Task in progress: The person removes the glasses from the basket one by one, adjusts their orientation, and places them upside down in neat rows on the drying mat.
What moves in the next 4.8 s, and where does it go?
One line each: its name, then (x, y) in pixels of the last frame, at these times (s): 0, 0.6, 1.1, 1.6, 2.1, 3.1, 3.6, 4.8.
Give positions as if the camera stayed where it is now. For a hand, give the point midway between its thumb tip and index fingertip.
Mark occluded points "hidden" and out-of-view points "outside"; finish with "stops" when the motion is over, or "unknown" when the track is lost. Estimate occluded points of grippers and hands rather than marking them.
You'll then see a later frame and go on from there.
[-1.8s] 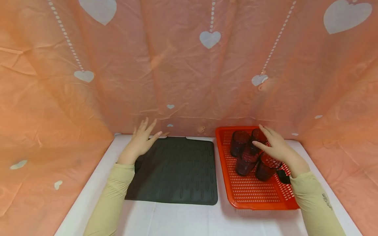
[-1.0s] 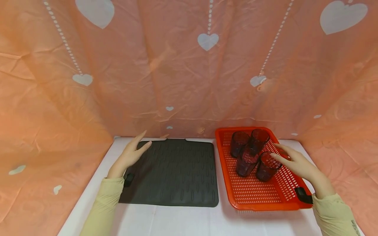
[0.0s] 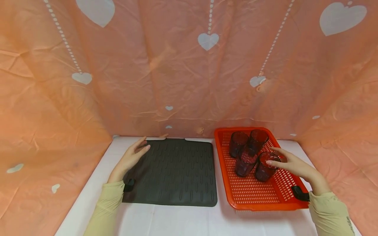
dark purple translucent glass: (266, 167) (266, 167) (267, 167) (267, 166) (271, 159) (266, 139) (249, 137) (216, 140)
left hand: (145, 141) (150, 145) (154, 147) (161, 148) (163, 149) (168, 150) (171, 151) (182, 150)
right hand: (268, 155) (263, 161) (263, 163) (263, 163) (268, 153) (263, 133) (247, 130) (216, 134)

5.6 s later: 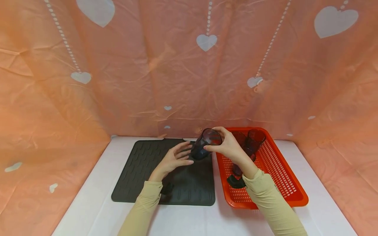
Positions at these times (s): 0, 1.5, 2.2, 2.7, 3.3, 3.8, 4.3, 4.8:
dark purple translucent glass: (206, 144) (204, 146) (200, 146) (197, 146) (189, 147) (180, 147) (172, 147) (166, 152)
left hand: (188, 151) (196, 151) (193, 151) (188, 148) (178, 147) (166, 146) (160, 147) (154, 149)
right hand: (205, 138) (205, 139) (208, 139) (208, 141) (212, 137) (223, 133) (235, 132) (246, 135)

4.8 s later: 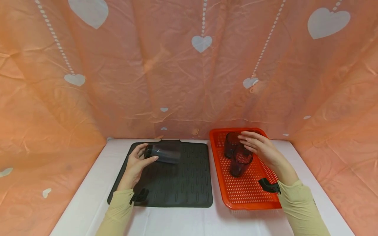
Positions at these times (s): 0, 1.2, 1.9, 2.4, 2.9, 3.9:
dark purple translucent glass: (162, 153) (145, 152) (131, 157) (127, 161) stops
left hand: (150, 151) (135, 146) (124, 152) (121, 154) (124, 153) (126, 152)
right hand: (242, 135) (251, 142) (246, 144) (245, 145) (245, 146) (240, 149)

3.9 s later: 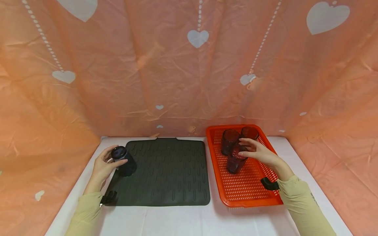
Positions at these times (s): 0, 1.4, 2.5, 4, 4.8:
dark purple translucent glass: (237, 159) (238, 159) (239, 160) (244, 157) (241, 152)
right hand: (237, 147) (234, 155) (235, 156) (243, 150) (242, 143)

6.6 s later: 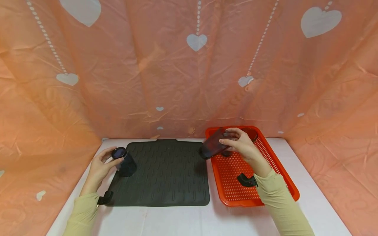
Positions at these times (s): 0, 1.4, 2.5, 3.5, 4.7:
dark purple translucent glass: (216, 144) (201, 146) (199, 145) (195, 144) (192, 145)
left hand: (117, 153) (114, 148) (151, 146) (182, 149) (185, 150)
right hand: (221, 135) (207, 137) (205, 136) (203, 136) (201, 137)

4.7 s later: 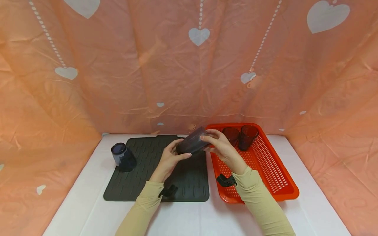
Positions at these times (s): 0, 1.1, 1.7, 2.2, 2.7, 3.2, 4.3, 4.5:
dark purple translucent glass: (193, 142) (187, 144) (183, 143) (177, 143) (171, 143) (164, 145) (153, 146) (151, 146)
left hand: (185, 147) (176, 145) (172, 144) (166, 144) (160, 144) (153, 145) (140, 146) (138, 145)
right hand: (201, 133) (199, 139) (199, 136) (206, 132) (216, 128) (227, 124) (245, 121) (249, 120)

